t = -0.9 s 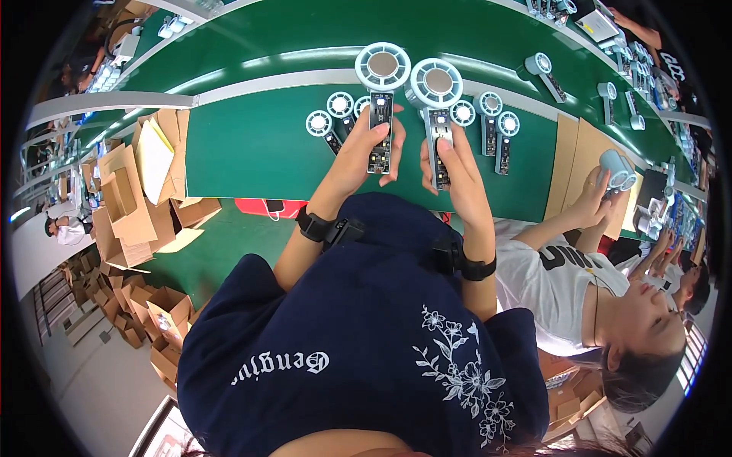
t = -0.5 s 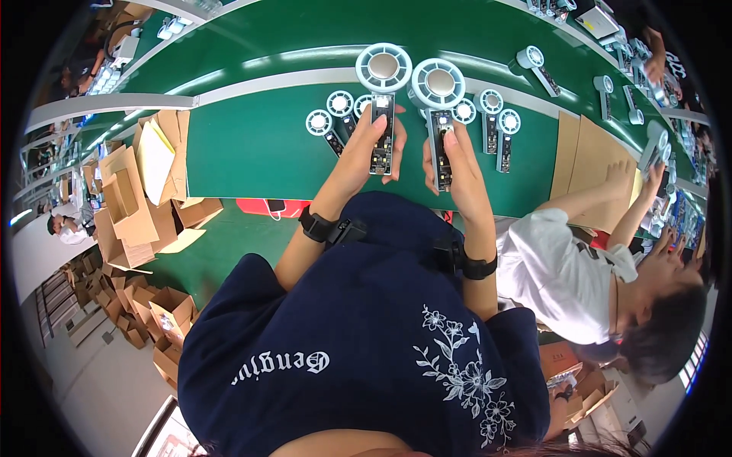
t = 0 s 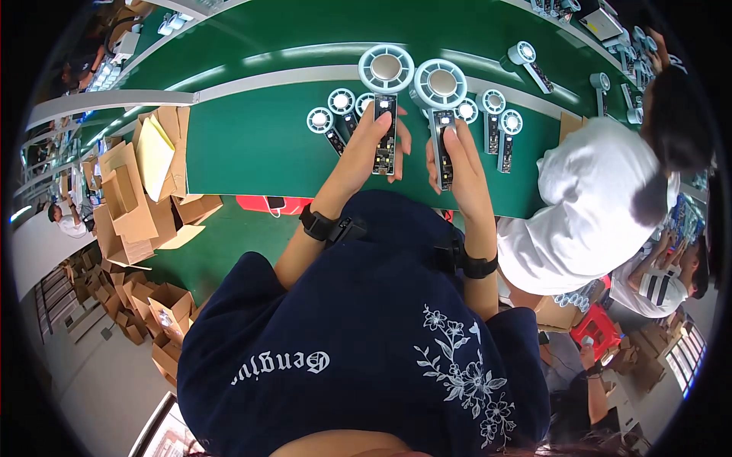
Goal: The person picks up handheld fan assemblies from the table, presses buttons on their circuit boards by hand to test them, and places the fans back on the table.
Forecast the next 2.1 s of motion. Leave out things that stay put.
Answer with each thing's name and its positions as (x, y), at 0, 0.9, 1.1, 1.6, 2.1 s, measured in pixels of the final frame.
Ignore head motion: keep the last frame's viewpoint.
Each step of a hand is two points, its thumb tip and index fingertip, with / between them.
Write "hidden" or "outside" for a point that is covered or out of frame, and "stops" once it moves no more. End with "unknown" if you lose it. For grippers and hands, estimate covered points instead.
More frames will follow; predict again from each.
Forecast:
light blue handheld fan with exposed circuit board: (385, 106) (383, 105) (389, 120) (399, 134) (421, 128)
light blue handheld fan with exposed circuit board: (443, 120) (526, 156) (524, 159) (521, 148) (515, 150)
left hand: (384, 112)/(403, 113) (382, 109)/(387, 117) (393, 122)/(394, 131) (404, 138)/(400, 145) (430, 103)/(423, 112)
right hand: (450, 131)/(435, 132) (525, 159)/(512, 164) (529, 161)/(515, 162) (522, 152)/(513, 157) (532, 140)/(531, 143)

